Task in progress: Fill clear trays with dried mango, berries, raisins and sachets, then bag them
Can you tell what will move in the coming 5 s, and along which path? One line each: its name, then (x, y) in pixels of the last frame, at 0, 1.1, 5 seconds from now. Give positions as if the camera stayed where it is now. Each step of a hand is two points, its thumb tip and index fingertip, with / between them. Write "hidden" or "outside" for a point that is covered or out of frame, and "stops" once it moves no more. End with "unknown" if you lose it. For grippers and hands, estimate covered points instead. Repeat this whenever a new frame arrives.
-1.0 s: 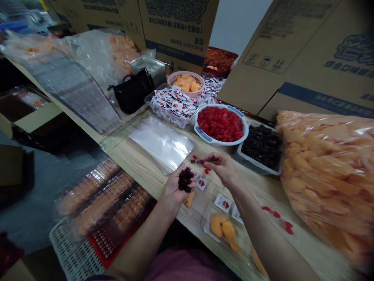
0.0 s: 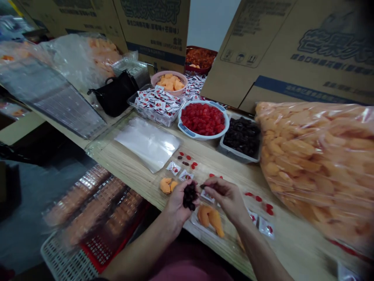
handful of dark raisins: (190, 196) (219, 219) outside
left hand: (192, 180)/(194, 183) (226, 201)/(222, 202) outside
right hand: (205, 187)/(204, 185) (230, 211)/(230, 209) outside

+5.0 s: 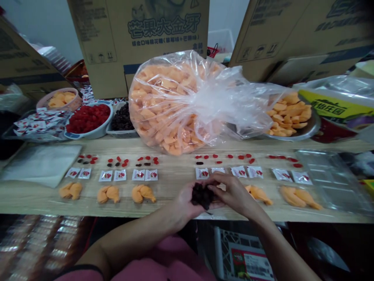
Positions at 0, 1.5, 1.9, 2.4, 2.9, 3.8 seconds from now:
handful of dark raisins: (202, 195) (208, 186) (217, 185) (215, 184) (223, 178) (242, 178)
left hand: (203, 183)/(206, 179) (207, 175)/(210, 173) (217, 174)/(230, 175) (217, 173)/(228, 173) (222, 166)/(234, 165) (243, 165)/(255, 164)
right hand: (211, 185)/(205, 187) (220, 183)/(211, 181) (239, 163)/(235, 163) (244, 157)/(241, 158) (246, 163)/(241, 163) (267, 175)/(261, 174)

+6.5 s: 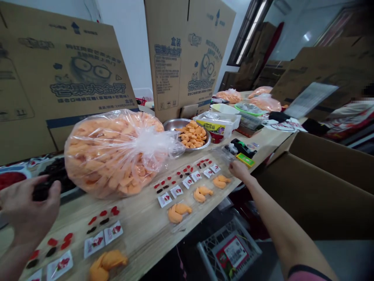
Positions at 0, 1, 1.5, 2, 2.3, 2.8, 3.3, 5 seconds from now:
stack of clear plastic lids: (225, 158) outside outside outside outside (142, 270) (191, 223) (199, 209)
right hand: (229, 167)/(229, 169) outside (116, 199)/(125, 193) (151, 217)/(154, 205) (138, 239)/(141, 220) (143, 254)/(144, 250) (188, 216)/(185, 217) (193, 196)/(195, 200)

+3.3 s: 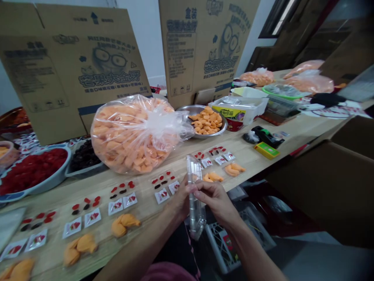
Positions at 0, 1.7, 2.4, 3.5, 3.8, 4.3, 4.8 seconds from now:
stack of clear plastic lids: (196, 197) (203, 190) (196, 180) (195, 183) (187, 185) (186, 189) (163, 215)
clear plastic lid: hidden hidden (213, 162) (227, 161) stops
left hand: (196, 186)/(200, 182) (203, 182)/(208, 180) (194, 171)/(196, 170) (197, 176)/(194, 167) (186, 174)/(189, 175) (183, 175)/(186, 175) (162, 199)/(170, 184)
right hand: (193, 191)/(191, 193) (200, 176)/(202, 180) (218, 165)/(221, 167) (195, 181)/(201, 183) (211, 160)/(216, 162) (197, 167)/(199, 169) (152, 194)/(159, 197)

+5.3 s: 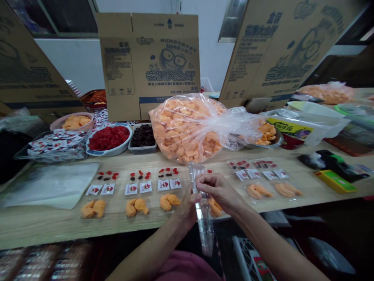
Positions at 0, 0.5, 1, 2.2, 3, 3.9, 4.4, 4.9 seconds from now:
stack of clear plastic lids: (202, 209) (192, 207) (195, 209) (179, 206) (172, 204) (171, 207) (167, 212) (161, 211)
left hand: (203, 196)/(206, 182) (194, 194)/(196, 185) (194, 193)/(199, 192) (177, 187)/(179, 187) (168, 185)/(174, 185) (169, 188)/(173, 187) (169, 197)/(175, 185) (161, 195)/(168, 185)
right hand: (196, 186)/(198, 189) (194, 188)/(198, 192) (223, 184)/(226, 188) (196, 199)/(198, 183) (202, 202)/(207, 176) (200, 186)/(203, 179) (163, 188)/(167, 191) (160, 185)/(164, 189)

